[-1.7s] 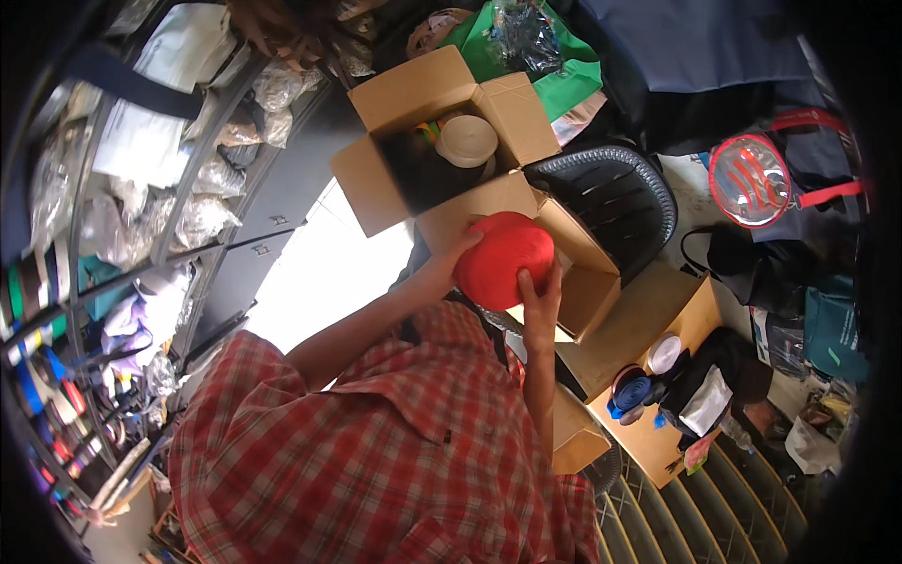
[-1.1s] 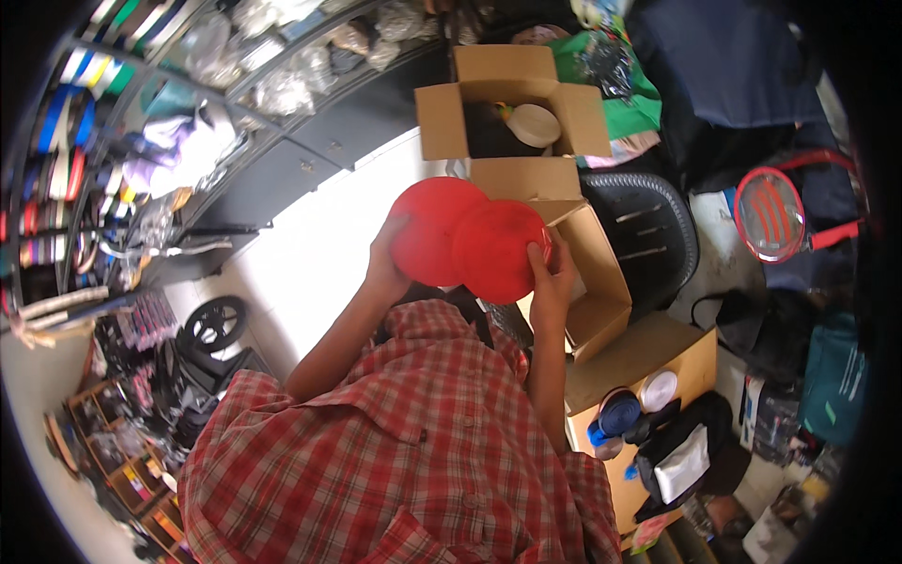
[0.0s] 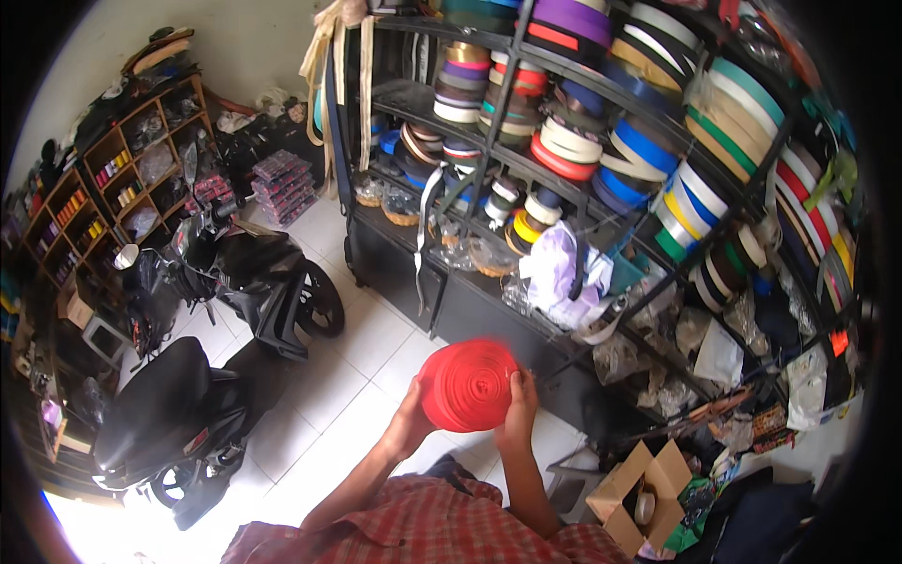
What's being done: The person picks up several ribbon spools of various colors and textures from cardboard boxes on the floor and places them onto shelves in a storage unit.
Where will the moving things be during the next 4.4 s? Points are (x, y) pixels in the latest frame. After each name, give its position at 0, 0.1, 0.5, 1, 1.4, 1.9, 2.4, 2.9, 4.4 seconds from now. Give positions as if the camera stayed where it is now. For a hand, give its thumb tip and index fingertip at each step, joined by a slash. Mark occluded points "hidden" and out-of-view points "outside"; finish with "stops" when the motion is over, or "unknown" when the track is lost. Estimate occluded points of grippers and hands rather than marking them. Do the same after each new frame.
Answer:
stacked red ribbon rolls: (469, 385) (458, 366) (430, 259) (403, 136) (406, 90) (417, 97) (425, 98) (417, 93) hidden
left hand: (414, 378)/(446, 368) (405, 362)/(432, 347) (384, 255)/(407, 252) (363, 141)/(385, 141) (382, 84)/(389, 84) (414, 82)/(421, 85) (420, 85)/(427, 86) (396, 89)/(403, 85) (630, 465)/(623, 473)
right hand: (516, 373)/(511, 361) (500, 354)/(496, 342) (450, 269)/(464, 246) (399, 167)/(431, 127) (390, 102)/(422, 88) (394, 114)/(414, 101) (397, 123)/(414, 106) (398, 179)/(414, 163) (592, 517)/(592, 516)

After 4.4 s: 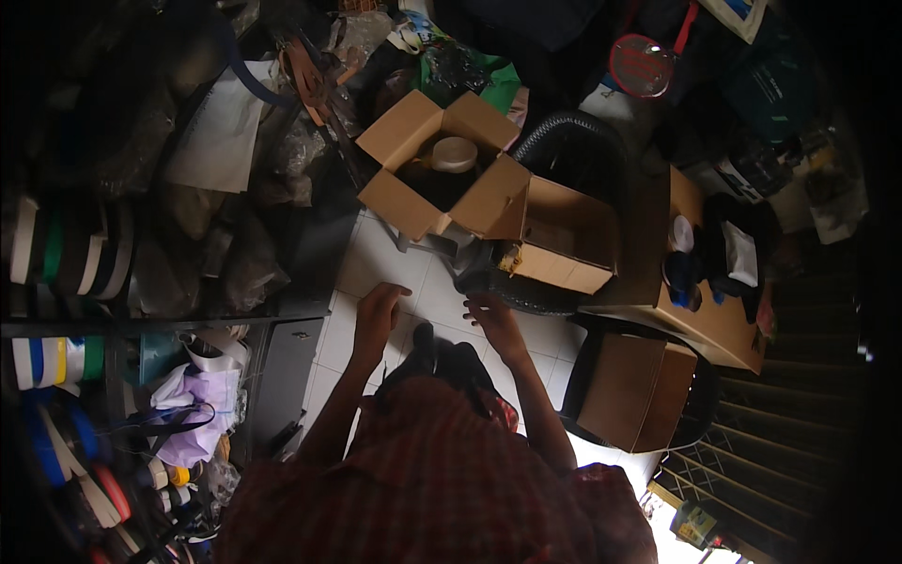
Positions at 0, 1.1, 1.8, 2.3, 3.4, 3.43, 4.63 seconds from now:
wide off-white ribbon roll: (454, 155) (445, 150) (419, 174) (380, 310) (570, 274) (578, 270) (690, 171)
left hand: (396, 291)/(409, 296) (388, 209)/(396, 214) (418, 194)/(391, 175) (357, 300)/(332, 281) (528, 245)/(529, 234) (542, 236)/(539, 231) (652, 133)/(647, 137)
right hand: (473, 306)/(470, 297) (441, 159)/(463, 157) (425, 193)/(411, 169) (473, 270)/(460, 214) (590, 269)/(587, 226) (597, 264)/(594, 222) (704, 186)/(701, 171)

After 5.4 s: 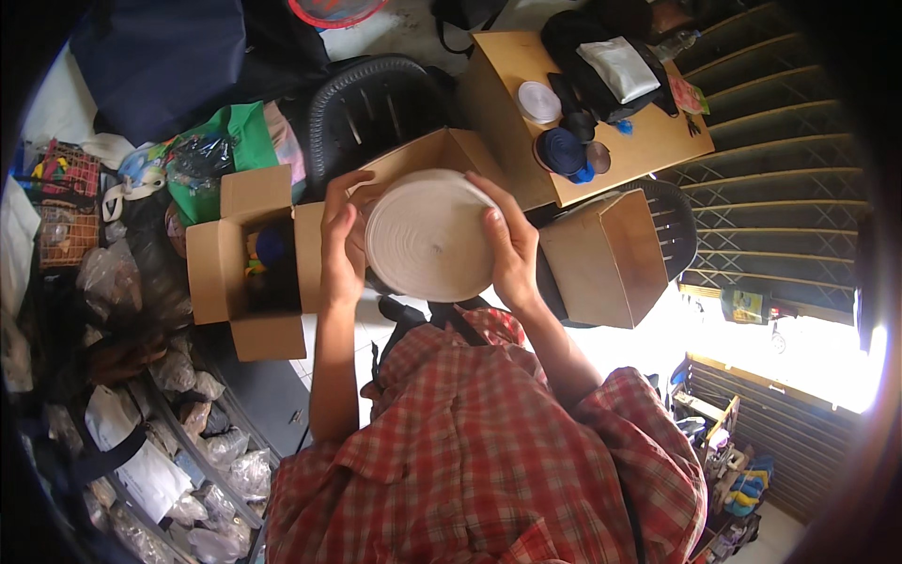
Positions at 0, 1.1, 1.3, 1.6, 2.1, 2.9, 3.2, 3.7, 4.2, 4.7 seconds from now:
wide off-white ribbon roll: (433, 235) (582, 192) (590, 196) (583, 184) (534, 123) (447, 312) (400, 457) (404, 550) outside outside
pale lavender ribbon roll: (538, 102) (533, 105) (525, 108) (530, 99) (561, 128) (443, 316) (403, 449) (408, 540) outside outside
left hand: (350, 206)/(372, 181) (532, 130)/(548, 98) (523, 134)/(545, 103) (531, 119)/(538, 83) (562, 162)/(574, 106) (414, 349)/(387, 314) (395, 489)/(358, 484) outside/(400, 553) outside outside
right hand: (488, 206)/(469, 180) (597, 188)/(587, 183) (604, 195)/(595, 190) (600, 181)/(590, 178) (561, 128)/(539, 125) (455, 273)/(423, 264) (401, 439)/(363, 418) unknown

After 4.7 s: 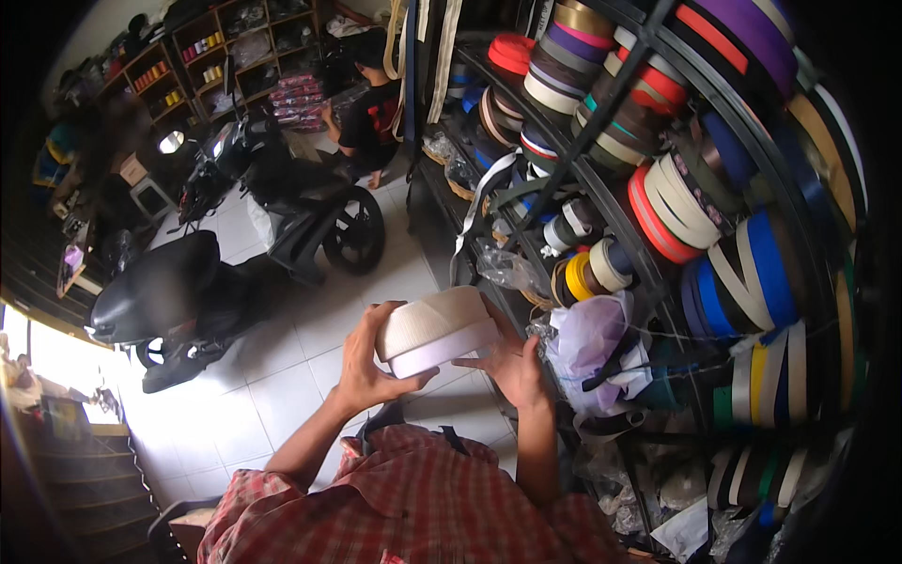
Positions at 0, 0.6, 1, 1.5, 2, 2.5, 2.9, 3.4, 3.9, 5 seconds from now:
wide off-white ribbon roll: (433, 320) (463, 138) (455, 60) (491, 18) (522, 23) (525, 29) (529, 30) (529, 32) (529, 32) hidden
pale lavender ribbon roll: (444, 350) hidden hidden hidden (511, 43) (512, 47) (513, 47) (517, 50) (517, 50) hidden
left hand: (426, 371)/(393, 302) (427, 186)/(443, 145) (432, 81)/(403, 65) (449, 8)/(468, 15) (519, 12)/(536, 24) (528, 16)/(544, 31) (530, 13)/(547, 36) (513, 18)/(532, 37) (491, 49)/(508, 42) outside
right hand: (532, 337)/(480, 298) (498, 165)/(516, 151) (485, 88)/(508, 73) (476, 35)/(515, 25) (499, 28)/(541, 37) (505, 42)/(543, 45) (505, 47)/(542, 46) (497, 64)/(529, 58) (489, 167)/(514, 163) outside

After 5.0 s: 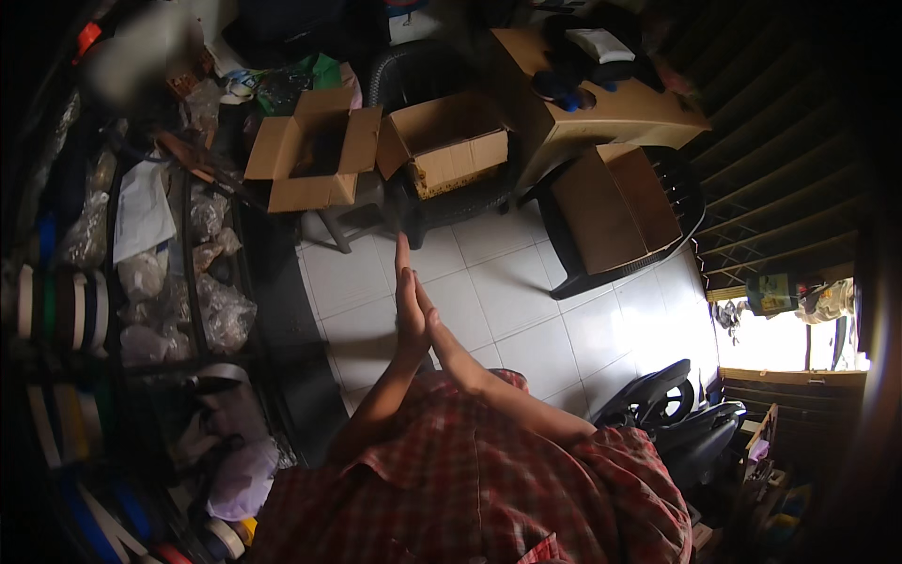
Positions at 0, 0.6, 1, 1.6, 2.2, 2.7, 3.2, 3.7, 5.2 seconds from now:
navy blue ribbon roll: (552, 86) (552, 86) (552, 86) (545, 82) (525, 69) (533, 66) stops
black ribbon roll: hidden hidden hidden hidden hidden hidden (321, 161) (321, 161) (347, 93)
left hand: (411, 279)/(412, 248) (434, 164)/(447, 174) (472, 119)/(479, 127) (467, 117)/(472, 125) (462, 132)/(466, 141) (451, 129)/(456, 134) (344, 150)/(348, 152) (344, 183)/(346, 169) (311, 91)/(308, 77)
right hand: (428, 311)/(421, 283) (489, 160)/(477, 166) (526, 103)/(548, 93) (535, 94)/(554, 76) (511, 81)/(525, 64) (512, 81)/(521, 66) (474, 124)/(477, 116) (357, 108)/(362, 116) (342, 74)/(342, 65)

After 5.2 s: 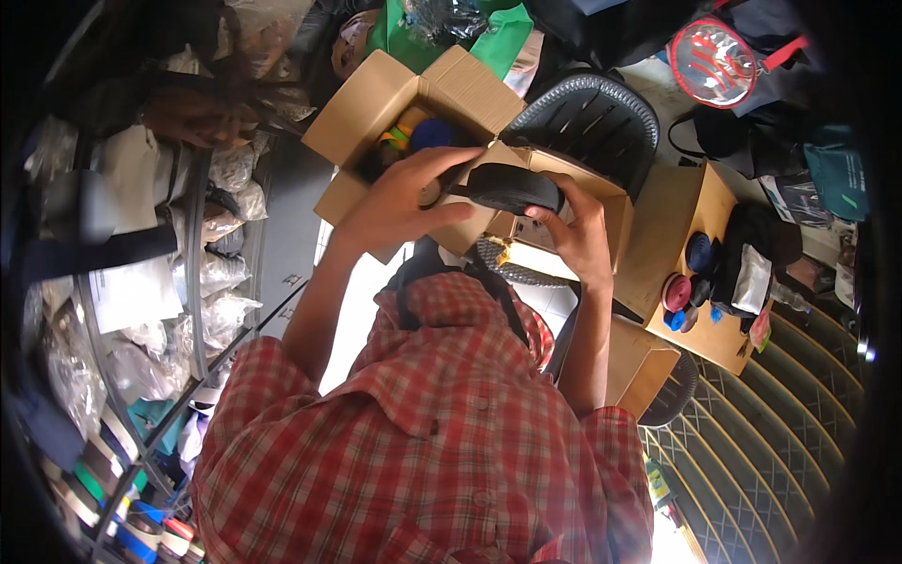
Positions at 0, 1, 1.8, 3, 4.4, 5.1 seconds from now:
black ribbon roll: (510, 189) (479, 336) (373, 386) (318, 419) (299, 278) (325, 294)
left hand: (462, 211)/(477, 156) (506, 365)/(493, 339) (347, 446)/(343, 427) (284, 475)/(280, 462) (226, 338)/(233, 314) (273, 324)/(275, 302)
right hand: (526, 210)/(542, 180) (605, 309)/(604, 301) (386, 447)/(366, 433) (307, 475)/(278, 461) (288, 322)/(271, 276) (303, 319)/(279, 292)

